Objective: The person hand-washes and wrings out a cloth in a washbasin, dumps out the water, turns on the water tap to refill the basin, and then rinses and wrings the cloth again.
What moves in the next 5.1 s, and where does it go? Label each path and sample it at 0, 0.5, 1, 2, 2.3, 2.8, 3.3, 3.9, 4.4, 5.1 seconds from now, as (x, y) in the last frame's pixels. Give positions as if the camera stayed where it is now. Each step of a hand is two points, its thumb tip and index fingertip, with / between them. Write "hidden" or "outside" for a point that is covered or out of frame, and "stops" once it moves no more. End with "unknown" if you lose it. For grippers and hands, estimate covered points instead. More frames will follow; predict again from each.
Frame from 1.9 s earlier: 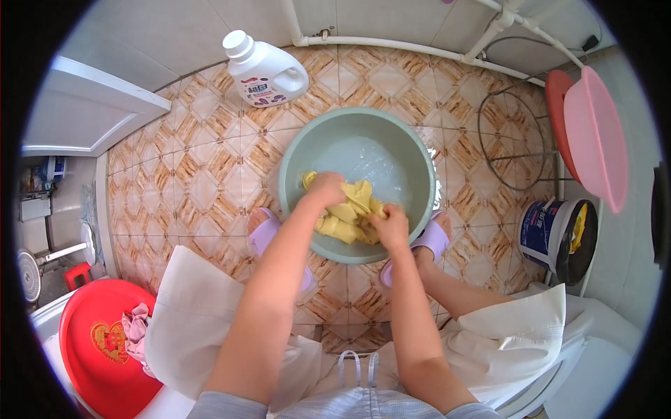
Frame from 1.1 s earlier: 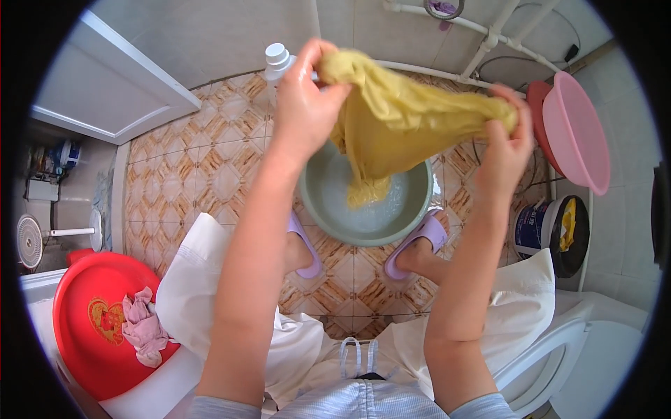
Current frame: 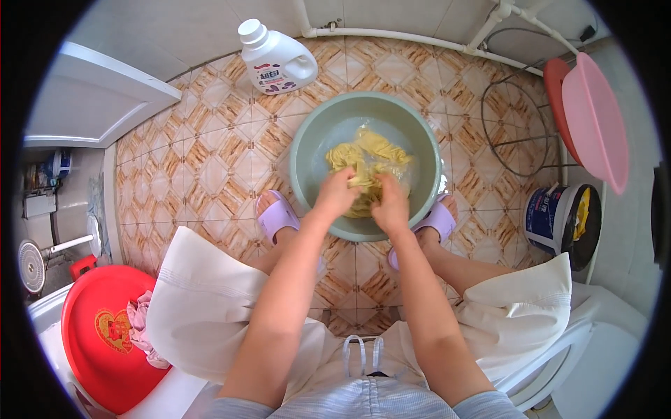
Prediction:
yellow cloth: (367, 168) (376, 181) (379, 196) (360, 211) (364, 173) (394, 72) (363, 151) (361, 160) (363, 165) (476, 46)
left hand: (363, 192)/(356, 179) (361, 198)/(347, 183) (370, 192)/(376, 193) (336, 242)/(338, 224) (319, 148)/(314, 134) outside (341, 185)/(342, 169) (352, 203)/(350, 197) (375, 203)/(381, 200) (378, 152)/(343, 121)
right hand: (372, 198)/(379, 182) (404, 180)/(392, 171) (397, 213)/(382, 206) (392, 251)/(391, 241) (435, 157)/(430, 139) (534, 41)/(519, 10) (376, 184)/(375, 167) (370, 199)/(370, 189) (373, 183)/(378, 180) unknown

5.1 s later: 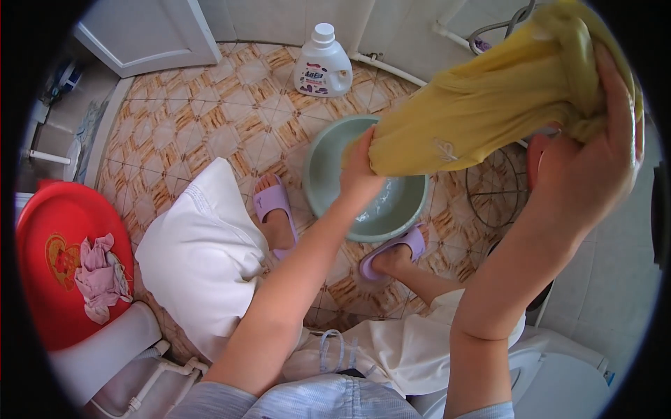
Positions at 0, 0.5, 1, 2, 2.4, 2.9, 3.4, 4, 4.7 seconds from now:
yellow cloth: (493, 105) (377, 175) (352, 179) (352, 181) (346, 182) (352, 172) (340, 175) (345, 188) (365, 180)
left hand: (392, 163)/(371, 132) (332, 169)/(334, 155) (355, 233)/(353, 192) (329, 166)/(349, 176) (335, 172)/(349, 172) (331, 163)/(329, 164) (329, 186)/(329, 191) (335, 174)/(348, 173) (340, 177)/(327, 161)
right hand: (562, 70)/(572, 49) (415, 176)/(422, 169) (357, 191)/(367, 172) (334, 202)/(342, 194) (353, 178)/(362, 176) (367, 179)/(379, 166) (356, 178)/(365, 159) (319, 208)/(330, 194) (402, 190)/(414, 184)

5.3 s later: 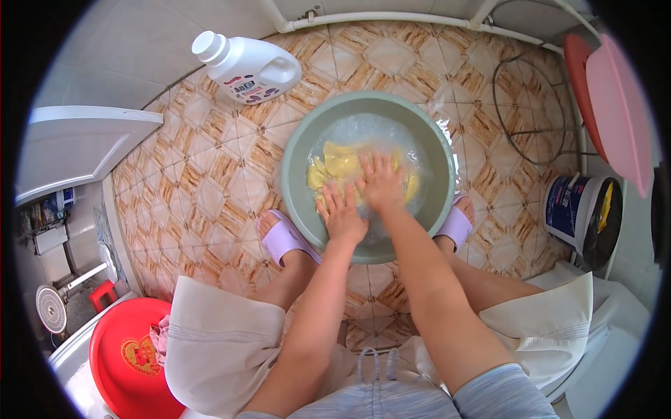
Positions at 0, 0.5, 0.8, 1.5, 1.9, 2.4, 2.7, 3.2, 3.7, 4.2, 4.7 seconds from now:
yellow cloth: (354, 173) (352, 175) (324, 224) (354, 232) (364, 239) (349, 236) (363, 244) (367, 251) (373, 265) (362, 247) (359, 237)
left hand: (363, 217)/(348, 187) (338, 195)/(345, 200) (306, 194)/(342, 191) (324, 226)/(339, 213) (326, 223)/(355, 214) (316, 215)/(326, 199) (356, 246)/(359, 227) (356, 245)/(362, 224) (363, 275)/(378, 256) (333, 237)/(344, 227) (312, 225)/(324, 214)
right hand: (359, 178)/(365, 152) (374, 187)/(392, 169) (313, 260)/(312, 235) (379, 195)/(380, 171) (378, 229)/(376, 213) (370, 235)/(371, 226) (391, 212)/(383, 207) (394, 216)/(381, 217) (385, 224)/(375, 226) (386, 210)/(374, 216) (426, 214)/(422, 216)

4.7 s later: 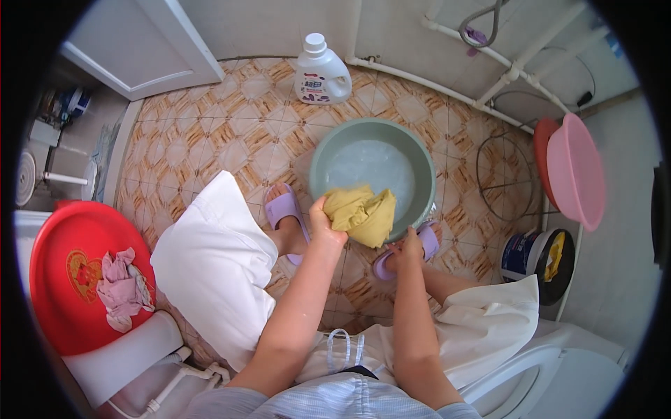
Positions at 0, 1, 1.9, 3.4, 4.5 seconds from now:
yellow cloth: (360, 215) (372, 215) (360, 208) (376, 192) (397, 153)
green washbasin: (372, 180) (400, 192) (380, 180) (393, 178) (409, 147)
left hand: (328, 194)/(340, 189) (335, 197)/(347, 192) (323, 195)/(335, 187) (356, 189)/(348, 186) (386, 196)/(388, 194)
right hand: (408, 227)/(403, 231) (448, 214)/(447, 211) (416, 196)/(418, 197) (427, 216)/(433, 211) unknown

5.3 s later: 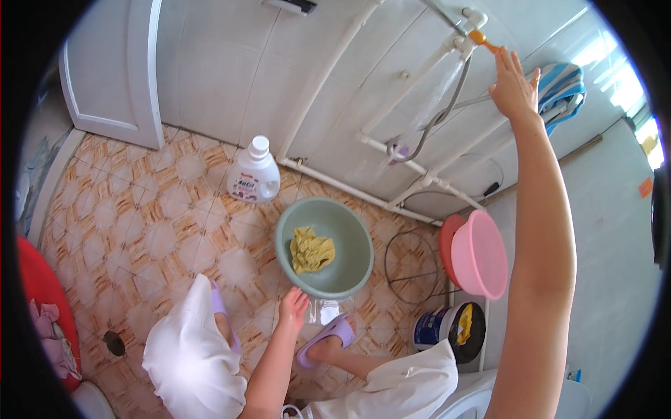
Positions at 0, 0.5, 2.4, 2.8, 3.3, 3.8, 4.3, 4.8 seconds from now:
left hand: (294, 290)/(296, 288) (304, 291)/(288, 278) (311, 296)/(296, 282) stops
right hand: (499, 83)/(497, 58) (355, 293)/(355, 293) (338, 300)/(335, 297) stops

